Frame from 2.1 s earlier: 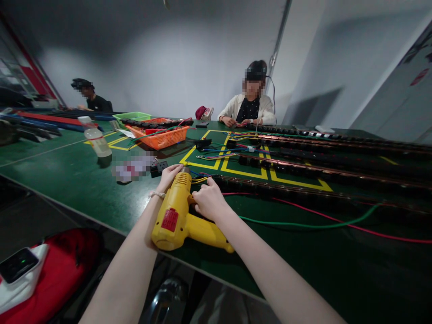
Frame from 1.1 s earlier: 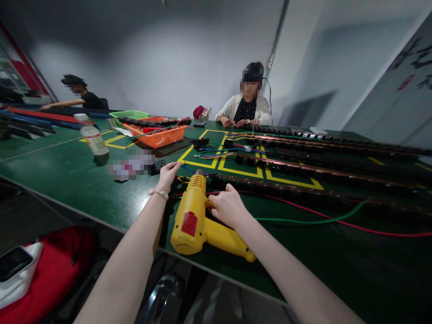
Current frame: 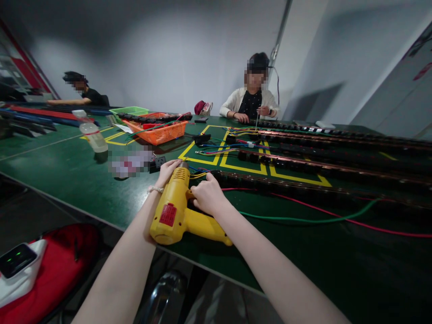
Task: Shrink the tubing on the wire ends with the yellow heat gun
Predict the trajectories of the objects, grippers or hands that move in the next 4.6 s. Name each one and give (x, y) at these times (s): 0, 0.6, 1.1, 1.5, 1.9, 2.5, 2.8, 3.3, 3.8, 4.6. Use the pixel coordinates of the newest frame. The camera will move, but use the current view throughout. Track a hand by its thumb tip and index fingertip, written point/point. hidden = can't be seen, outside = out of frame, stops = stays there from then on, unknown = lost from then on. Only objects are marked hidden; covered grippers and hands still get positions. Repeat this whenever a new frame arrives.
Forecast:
yellow heat gun: (176, 212) (190, 216) (197, 219) (186, 212) (178, 211) (187, 216) (196, 220) (184, 215) (176, 212) (191, 216)
long black copper strip with wires: (308, 192) (312, 192) stops
left hand: (177, 156)/(176, 155) (184, 159)/(182, 162) (185, 160)/(184, 163) (185, 161)/(183, 164) (179, 157)/(179, 156) (183, 158)/(182, 162) stops
right hand: (189, 202)/(194, 193) (204, 207)/(208, 198) (210, 208)/(214, 200) (199, 203)/(203, 194) (193, 202)/(196, 193) (202, 207)/(206, 198) (210, 210)/(215, 202) (198, 207)/(203, 199) (191, 203)/(195, 194) (205, 207)/(209, 199)

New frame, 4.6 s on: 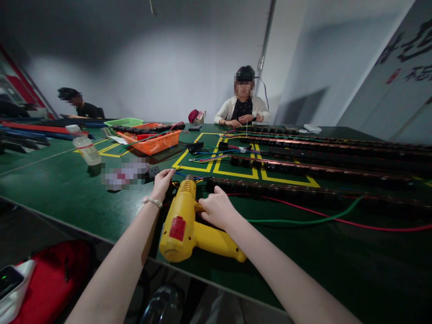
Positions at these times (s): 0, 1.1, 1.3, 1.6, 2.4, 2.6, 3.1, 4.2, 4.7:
yellow heat gun: (184, 225) (165, 220) (167, 220) (174, 223) (182, 223) (175, 222) (168, 221) (180, 224) (169, 222)
right hand: (198, 215)/(202, 206) (182, 210)/(185, 201) (183, 211)/(187, 202) (190, 213)/(193, 204) (194, 214)/(198, 204) (188, 212)/(192, 202) (184, 212)/(187, 202) (194, 215)/(197, 206) (185, 214)/(188, 204)

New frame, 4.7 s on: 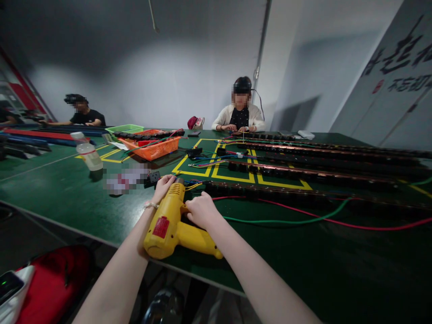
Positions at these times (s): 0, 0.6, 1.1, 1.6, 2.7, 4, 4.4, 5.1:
yellow heat gun: (169, 225) (186, 229) (187, 227) (168, 225) (187, 228) (167, 225) (169, 225) (187, 229)
right hand: (185, 217)/(188, 208) (200, 218)/(203, 210) (201, 217)/(205, 210) (184, 215)/(188, 207) (202, 219)/(206, 211) (182, 214)/(185, 205) (185, 215)/(188, 206) (201, 219)/(205, 211)

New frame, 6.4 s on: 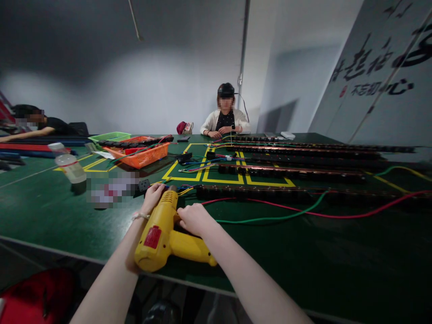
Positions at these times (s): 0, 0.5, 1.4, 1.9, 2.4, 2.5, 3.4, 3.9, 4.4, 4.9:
yellow heat gun: (161, 235) (178, 235) (166, 234) (160, 233) (179, 233) (182, 233) (171, 233) (164, 231) (165, 229) (187, 233)
right hand: (177, 225)/(180, 216) (192, 225)/(194, 215) unknown

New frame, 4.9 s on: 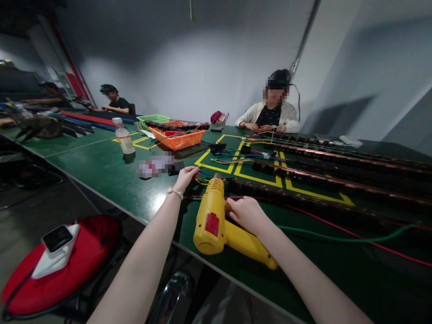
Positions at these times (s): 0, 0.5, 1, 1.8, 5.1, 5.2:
yellow heat gun: (215, 221) (215, 221) (196, 216) (245, 261) (285, 238) (285, 238)
long black copper strip with wires: (329, 211) (329, 209) (328, 206) (336, 202) (396, 205) (396, 205)
left hand: (202, 168)/(200, 171) (202, 168)/(200, 171) (201, 168)/(200, 171) (226, 182)/(228, 175) unknown
right hand: (226, 213)/(229, 205) (224, 213)/(227, 205) (208, 209)/(211, 200) (255, 244)/(253, 241) unknown

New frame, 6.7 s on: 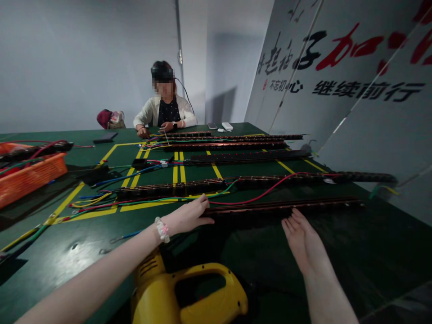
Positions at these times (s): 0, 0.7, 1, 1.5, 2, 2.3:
yellow heat gun: (163, 297) (161, 307) (165, 317) outside outside outside
black copper strip with red, blue, green wires: (277, 209) (282, 206) (280, 211) (281, 217) (278, 225) (272, 225)
left hand: (215, 221)/(210, 213) (156, 210)/(158, 209) (147, 228)/(155, 230) (152, 239)/(161, 234) (141, 244)/(140, 247) (134, 243)/(129, 253)
right hand: (292, 214)/(292, 207) outside/(180, 317) outside/(182, 303) (226, 315)/(221, 314) outside outside

